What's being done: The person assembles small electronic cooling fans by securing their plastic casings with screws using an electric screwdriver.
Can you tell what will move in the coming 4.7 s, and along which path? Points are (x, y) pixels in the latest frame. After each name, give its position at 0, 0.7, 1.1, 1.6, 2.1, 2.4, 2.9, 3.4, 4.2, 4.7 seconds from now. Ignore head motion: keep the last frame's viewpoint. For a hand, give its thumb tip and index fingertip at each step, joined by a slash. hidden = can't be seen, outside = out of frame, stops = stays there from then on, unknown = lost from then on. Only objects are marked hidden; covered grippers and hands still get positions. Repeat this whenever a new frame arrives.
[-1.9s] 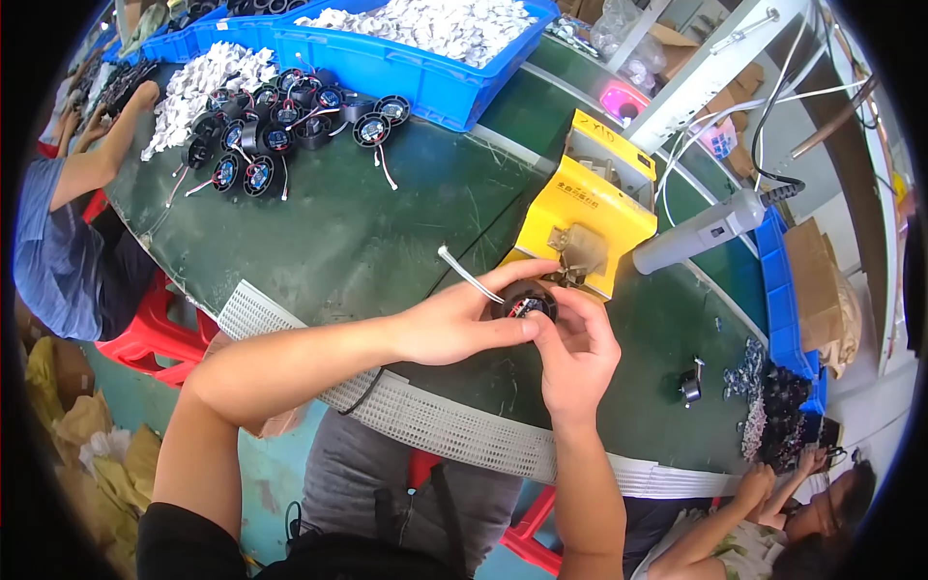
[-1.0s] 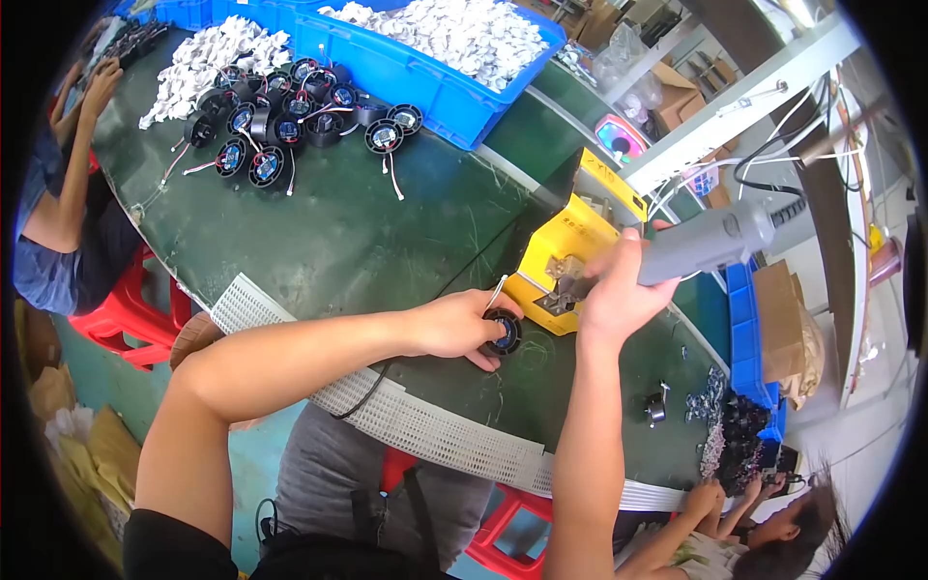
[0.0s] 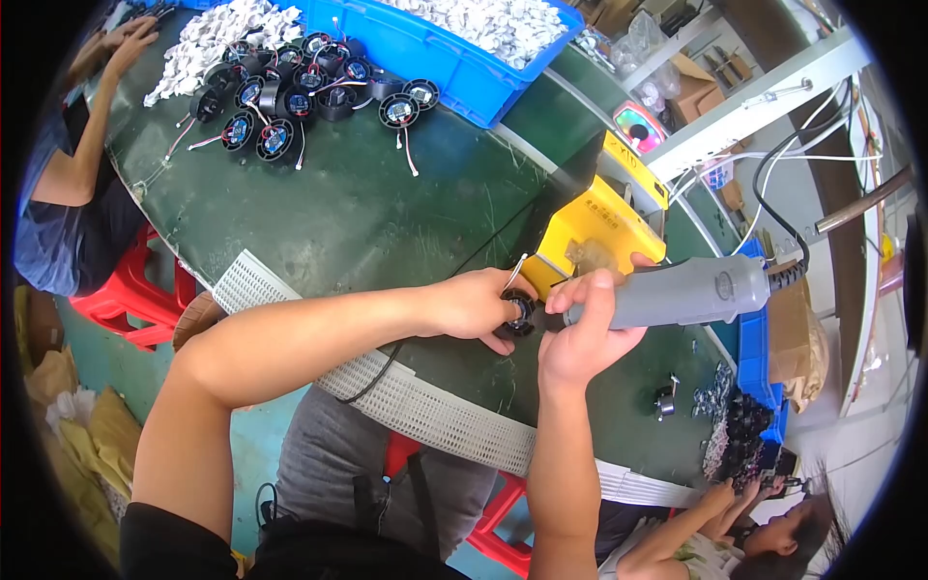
grey electric screwdriver: (679, 293) (717, 304) (723, 259) (690, 293) (671, 290) (669, 280) (674, 341) (669, 319) (709, 268) (709, 268)
small black fan with wire: (515, 313) (524, 318) (519, 315) (513, 312) (512, 314) (512, 311) (542, 206) (573, 70) hidden hidden
small black fan with wire: (666, 400) (666, 400) (666, 400) (666, 400) (666, 400) (666, 400) (666, 400) (666, 400) (553, 340) (524, 347)
left hand: (517, 311)/(531, 306) (513, 323)/(552, 306) (515, 312)/(556, 300) (516, 312)/(534, 303) (514, 313)/(532, 309) (518, 311)/(534, 306) (616, 203)/(669, 206) (550, 82)/(569, 58) (563, 387)/(614, 351) (529, 363)/(571, 355)
right hand: (600, 273)/(629, 250) (668, 265)/(693, 249) (658, 229)/(683, 220) (619, 269)/(650, 245) (590, 273)/(620, 248) (578, 268)/(609, 241) (615, 334)/(636, 309) (601, 348)/(629, 323) (577, 400)/(625, 392) (548, 353)/(542, 340)

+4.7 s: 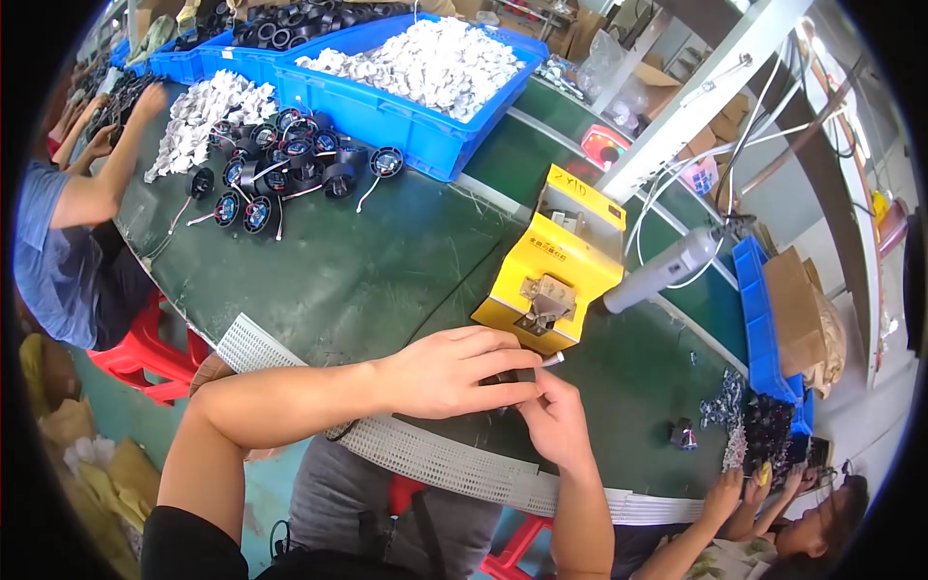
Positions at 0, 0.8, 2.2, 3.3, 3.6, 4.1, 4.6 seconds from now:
grey electric screwdriver: (664, 270) (664, 270) (664, 270) (681, 259) (664, 276) (630, 315) (621, 311)
small black fan with wire: (508, 383) (499, 372) (512, 372) (505, 365) (504, 362) stops
left hand: (496, 397)/(532, 386) (506, 332)/(530, 357) (511, 362)/(542, 343) (499, 362)/(510, 353) (498, 359)/(509, 351) stops
right hand: (522, 386)/(515, 374) (507, 383)/(516, 386) (515, 377)/(534, 363) (606, 249)/(651, 228) (585, 271)/(630, 245) (543, 313)/(588, 276) (536, 312)/(573, 279)

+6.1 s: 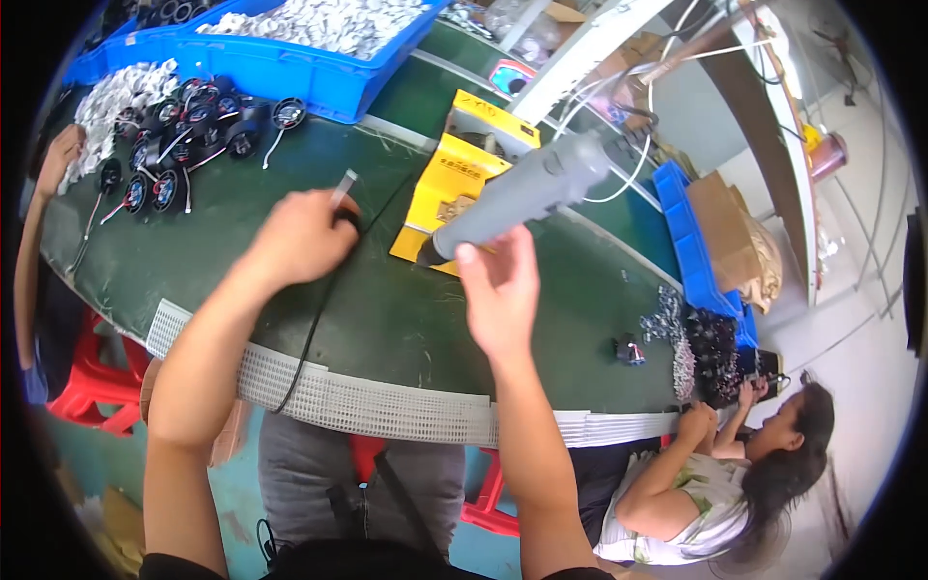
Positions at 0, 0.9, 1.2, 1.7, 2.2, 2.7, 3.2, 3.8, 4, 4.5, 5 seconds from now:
grey electric screwdriver: (522, 196) (580, 189) (580, 189) (580, 189) (580, 189) (580, 189) (580, 189) (580, 189) (580, 189) (608, 179) (578, 188)
small black fan with wire: (345, 222) (252, 135) stops
small black fan with wire: (628, 349) (435, 324) (413, 284) (409, 294) (397, 287) (410, 287) (427, 280) (434, 290) (424, 298) (417, 299) (413, 292)
left hand: (340, 223)/(347, 215) (441, 293)/(465, 301) (428, 264)/(448, 255) (422, 260)/(438, 267) (415, 235)/(416, 288) (418, 248)/(443, 263) (421, 261)/(454, 251) (444, 298)/(457, 262) (429, 298)/(445, 275) (429, 294)/(443, 280) (425, 289)/(437, 278)
right hand: (468, 252)/(496, 217) (410, 340)/(441, 274) (448, 287)/(444, 278) (450, 294)/(445, 296) (422, 325)/(434, 322) (438, 297)/(452, 279) (442, 294)/(446, 273) (447, 288)/(457, 268) (521, 251)/(560, 237) (547, 165)/(585, 145) (514, 184)/(549, 161)

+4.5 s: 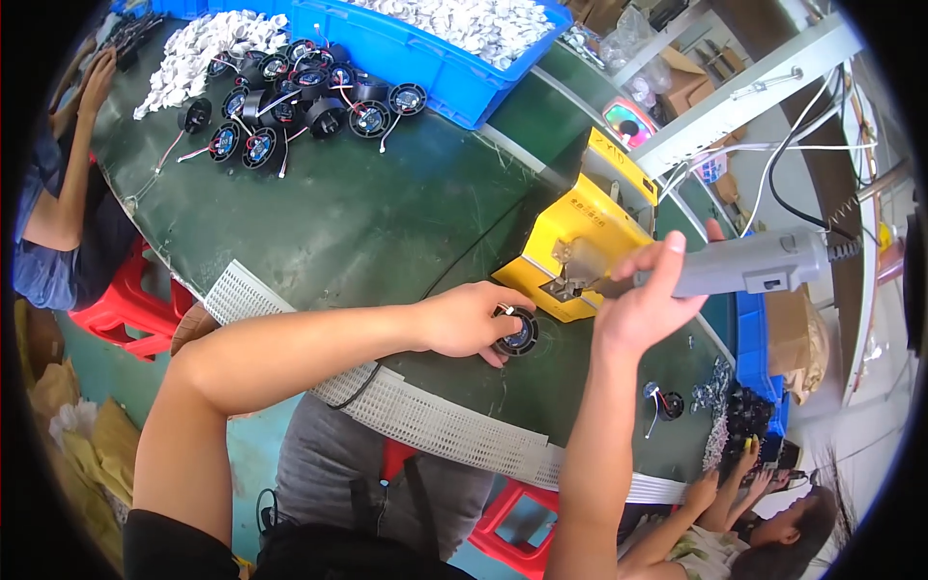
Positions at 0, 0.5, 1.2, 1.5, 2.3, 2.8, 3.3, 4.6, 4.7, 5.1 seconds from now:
grey electric screwdriver: (728, 267) (707, 273) (676, 304) (663, 296) (698, 278) stops
small black fan with wire: (513, 331) (515, 324) (518, 322) (512, 320) (402, 130) stops
small black fan with wire: (668, 405) (668, 405) (668, 405) (668, 405) (647, 387) (597, 362) (517, 313) (524, 304) (517, 303) (512, 312)
left hand: (520, 326)/(534, 313) (518, 319)/(528, 310) (519, 316)/(524, 323) (520, 314)/(528, 315) (462, 210)/(461, 168) (514, 299)/(511, 291) (535, 269)/(543, 303) (506, 242)/(522, 278) (508, 241)/(523, 282) (524, 255)/(520, 299)
right hand: (673, 235)/(705, 221) (639, 246)/(671, 229) (594, 287)/(633, 256) (573, 287)/(610, 256) (632, 382)/(646, 373) (581, 368)/(619, 348) (529, 326)/(581, 289) (528, 316)/(521, 314) (524, 322)/(521, 328) (516, 329)/(525, 338)

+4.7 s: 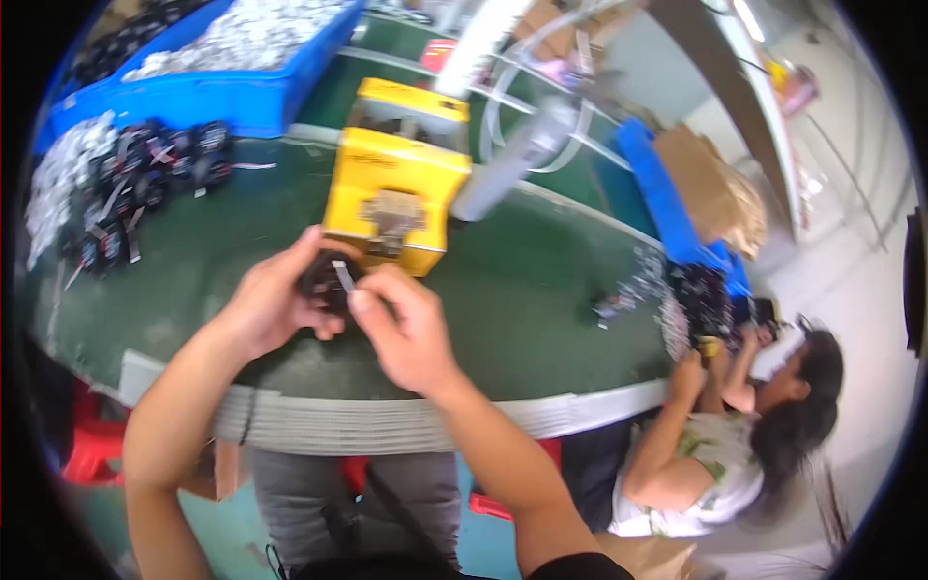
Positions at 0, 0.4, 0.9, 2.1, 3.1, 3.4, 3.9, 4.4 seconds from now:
grey electric screwdriver: (515, 159) (515, 159) (515, 159) (515, 159) (495, 138) (501, 134) (506, 136) (489, 130)
small black fan with wire: (331, 281) (334, 292) (334, 304) (354, 293) (358, 298) stops
left hand: (312, 226)/(354, 256) (334, 231)/(361, 274) (347, 252)/(374, 271) (366, 291)/(383, 256) (366, 294)/(382, 279) stops
right hand: (359, 296)/(364, 303) (360, 306)/(374, 311) (359, 304)/(369, 286) (394, 281)/(402, 258) (429, 151)/(471, 120) (441, 147)/(486, 117) (446, 150)/(485, 122) (437, 150)/(476, 122)

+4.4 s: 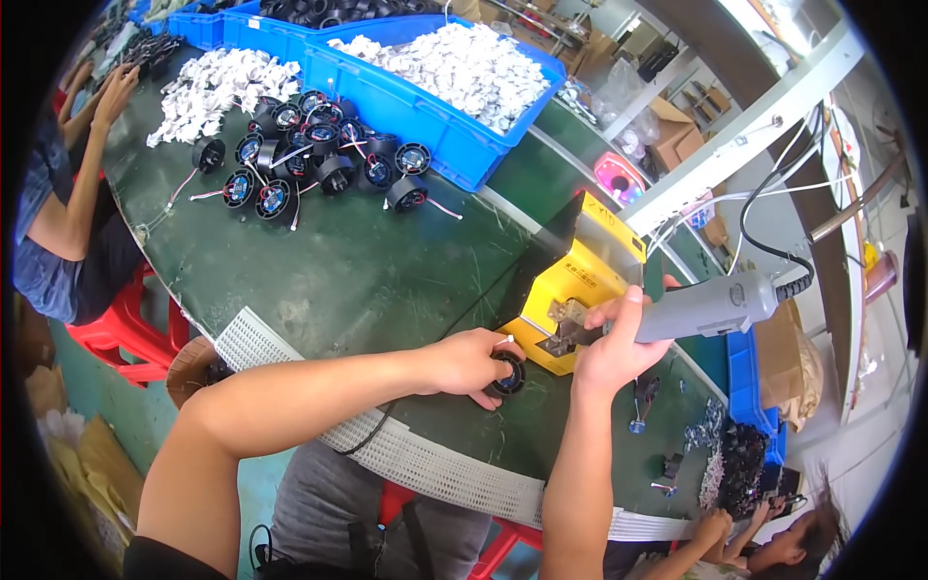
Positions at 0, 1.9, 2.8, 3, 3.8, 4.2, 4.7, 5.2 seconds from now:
grey electric screwdriver: (696, 309) (656, 341) (660, 329) stops
small black fan with wire: (505, 373) (504, 370) (428, 252) (379, 190) stops
small black fan with wire: (647, 390) (647, 390) (655, 389) (657, 389) (525, 393) (519, 378) (512, 368) (512, 384)
left hand: (509, 372)/(521, 363) (510, 367)/(521, 361) (431, 261)/(439, 236) (413, 222)/(403, 156) (506, 416)/(548, 371) (505, 393)/(540, 360) (514, 327)/(527, 344) (518, 350)/(529, 361)
right hand: (633, 290)/(662, 276) (582, 327)/(615, 302) (640, 362)/(665, 340) (642, 379)/(670, 373) (549, 385)/(537, 370) (561, 385)/(542, 378) (521, 401)/(519, 395) (521, 396)/(526, 401)

